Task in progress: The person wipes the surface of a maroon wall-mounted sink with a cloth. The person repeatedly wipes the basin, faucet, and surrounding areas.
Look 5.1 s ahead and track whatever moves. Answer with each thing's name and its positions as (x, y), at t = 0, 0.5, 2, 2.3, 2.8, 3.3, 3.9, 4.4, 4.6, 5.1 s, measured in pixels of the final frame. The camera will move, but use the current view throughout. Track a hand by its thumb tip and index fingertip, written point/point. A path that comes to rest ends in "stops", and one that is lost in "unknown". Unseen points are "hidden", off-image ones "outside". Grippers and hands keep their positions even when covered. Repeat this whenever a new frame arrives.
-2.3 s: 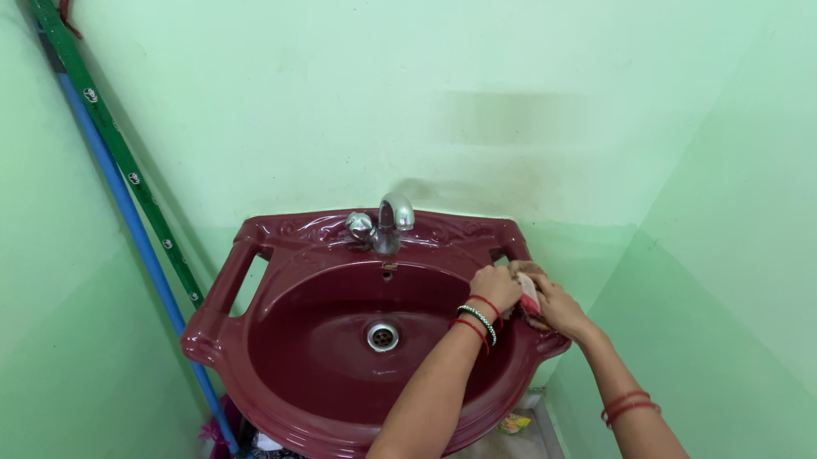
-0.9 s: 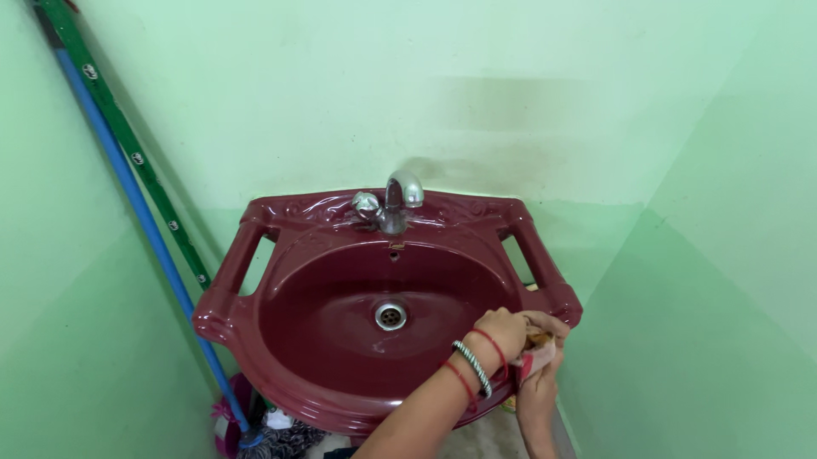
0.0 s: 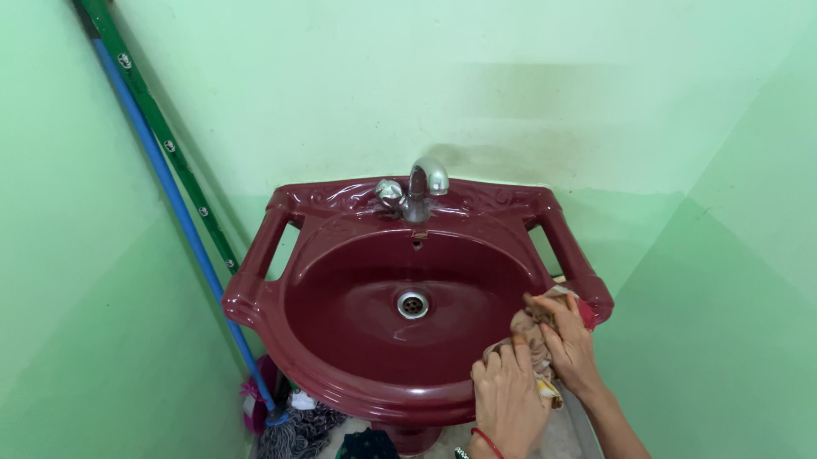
beige patterned cloth: (537, 342) (500, 366) (292, 331) (303, 352) (396, 390) (507, 369) (563, 302) (551, 263) (540, 247) (526, 225)
left hand: (544, 384)/(519, 349) (508, 405)/(486, 362) (270, 347)/(286, 316) (283, 373)/(305, 335) (379, 415)/(382, 374) (510, 412)/(493, 362) (584, 327)/(554, 286) (571, 284)/(545, 247) (558, 264)/(538, 233) (535, 225)/(520, 216)
right hand: (547, 325)/(539, 303) (503, 374)/(501, 350) (277, 364)/(290, 311) (304, 379)/(310, 331) (404, 417)/(394, 371) (523, 394)/(507, 361) (579, 321)/(573, 285) (567, 265)/(561, 240) (554, 255)/(551, 225) (536, 232)/(534, 207)

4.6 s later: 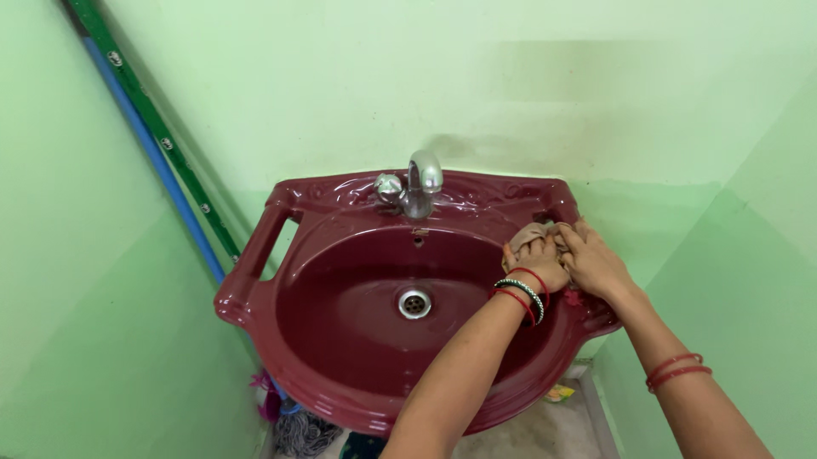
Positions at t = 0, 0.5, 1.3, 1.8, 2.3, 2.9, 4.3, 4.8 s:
beige patterned cloth: (550, 245) (538, 220) (528, 221) (526, 216) (513, 215) (506, 229) (527, 348) (522, 358)
left hand: (569, 263)/(549, 229) (546, 220)/(532, 211) (517, 224)/(522, 198) (523, 225)/(514, 211) (510, 231)/(494, 212) (505, 244)/(501, 231) (548, 314)/(538, 312) (519, 363)/(509, 363)
right hand: (565, 253)/(563, 221) (549, 227)/(547, 200) (538, 215)/(538, 196) (533, 216)/(539, 201) (507, 225)/(501, 210) (511, 240)/(509, 226) (541, 340)/(535, 325) (523, 365)/(518, 353)

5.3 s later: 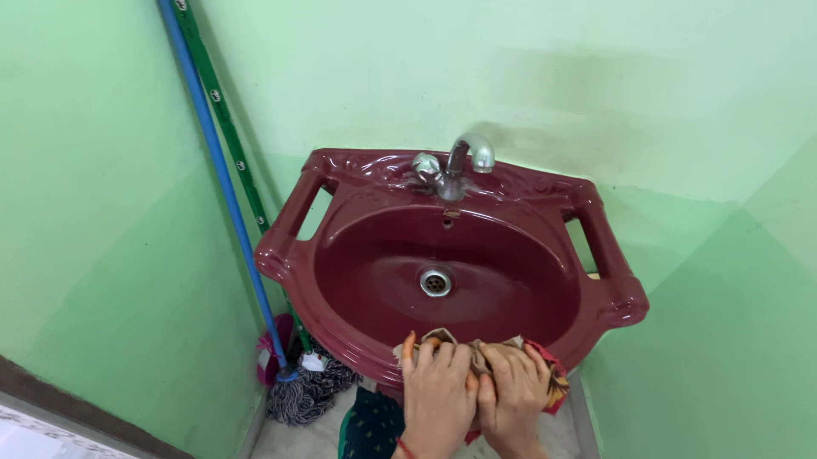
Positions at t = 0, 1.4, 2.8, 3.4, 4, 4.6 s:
beige patterned cloth: (480, 358) (323, 301) (343, 205) (360, 210) (403, 213) (437, 234)
left hand: (472, 367)/(467, 355) (305, 290)/(310, 274) (332, 186)/(329, 163) (348, 183)/(340, 169) (401, 202)/(396, 185) (432, 224)/(427, 205)
right hand: (484, 373)/(485, 344) (312, 326)/(320, 281) (334, 189)/(337, 170) (355, 193)/(351, 174) (408, 213)/(405, 188) (455, 233)/(439, 212)

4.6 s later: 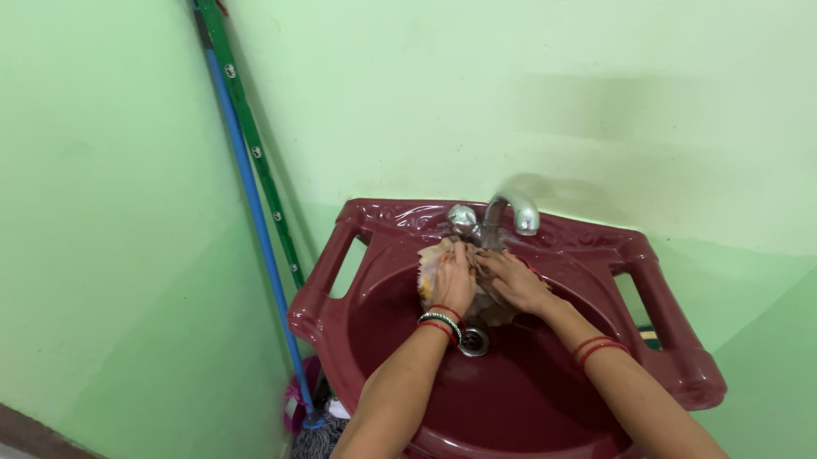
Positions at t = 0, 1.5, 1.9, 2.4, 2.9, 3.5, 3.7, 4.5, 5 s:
beige patterned cloth: (476, 280) (558, 267) (535, 275) (571, 273) (571, 292) (592, 305) (594, 317) (591, 392) (577, 416)
left hand: (471, 270)/(465, 250) (564, 276)/(557, 251) (531, 265)/(526, 248) (580, 286)/(574, 266) (621, 313)/(574, 281) (647, 344)/(616, 315) (640, 369)/(640, 355) (602, 450)/(588, 423) outside/(572, 448)
right hand: (496, 280)/(478, 257) (579, 247)/(576, 240) (539, 261)/(536, 243) (583, 250)/(588, 242) (590, 288)/(568, 265) (610, 311)/(575, 285) (592, 313)/(571, 289) (612, 393)/(596, 388) (599, 424)/(586, 415)

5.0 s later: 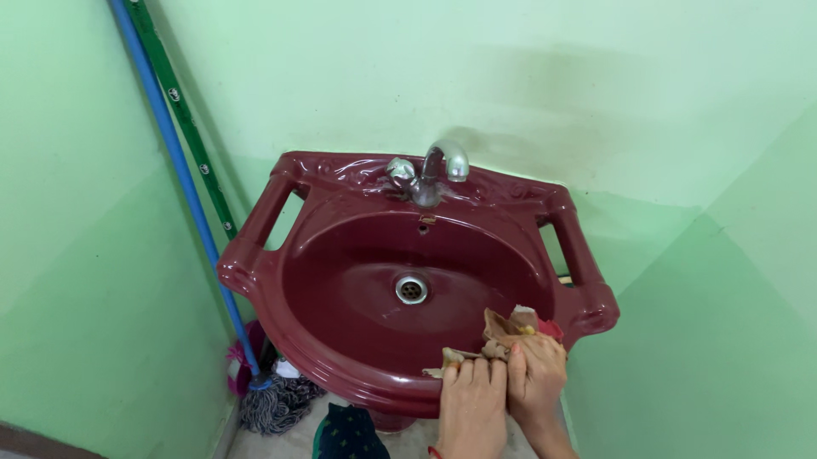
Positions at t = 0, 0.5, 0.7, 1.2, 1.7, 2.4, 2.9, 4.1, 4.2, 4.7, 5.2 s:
beige patterned cloth: (499, 343) (396, 352) (358, 352) (323, 302) (363, 246) (442, 237) (456, 290) (463, 364) (463, 363) (512, 349) (545, 302)
left hand: (496, 397)/(495, 371) (379, 391)/(383, 358) (343, 360)/(347, 347) (306, 298)/(308, 288) (347, 264)/(361, 244) (419, 254)/(448, 236) (444, 303)/(460, 275) (443, 390)/(445, 361) (449, 394)/(446, 363) (510, 377)/(502, 365) (561, 325)/(542, 305)
right hand: (516, 347)/(506, 341) (393, 385)/(399, 338) (369, 383)/(367, 326) (316, 308)/(330, 297) (338, 279)/(363, 255) (377, 267)/(418, 236) (455, 326)/(462, 283) (484, 389)/(471, 354) (485, 388)/(475, 356) (545, 370)/(520, 344) (579, 318)/(542, 298)

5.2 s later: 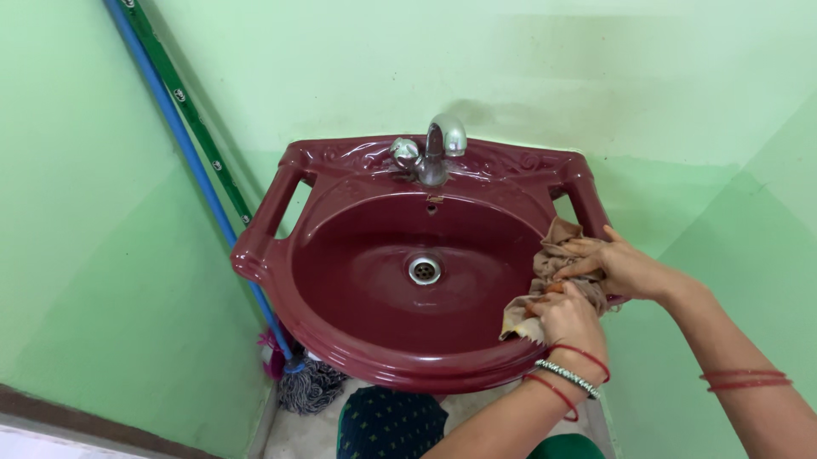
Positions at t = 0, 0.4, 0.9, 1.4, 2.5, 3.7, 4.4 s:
beige patterned cloth: (555, 279) (548, 292) (488, 342) (386, 350) (318, 293) (539, 321) (591, 266)
left hand: (574, 302)/(553, 282) (560, 317)/(548, 309) (486, 364)/(480, 339) (378, 365)/(376, 337) (312, 300)/(317, 296) (555, 365)/(528, 316) (609, 282)/(592, 240)
right hand: (591, 293)/(552, 275) (580, 306)/(544, 285) (517, 358)/(488, 318) (409, 374)/(408, 336) (321, 325)/(334, 312) (554, 360)/(545, 323) (619, 287)/(613, 247)

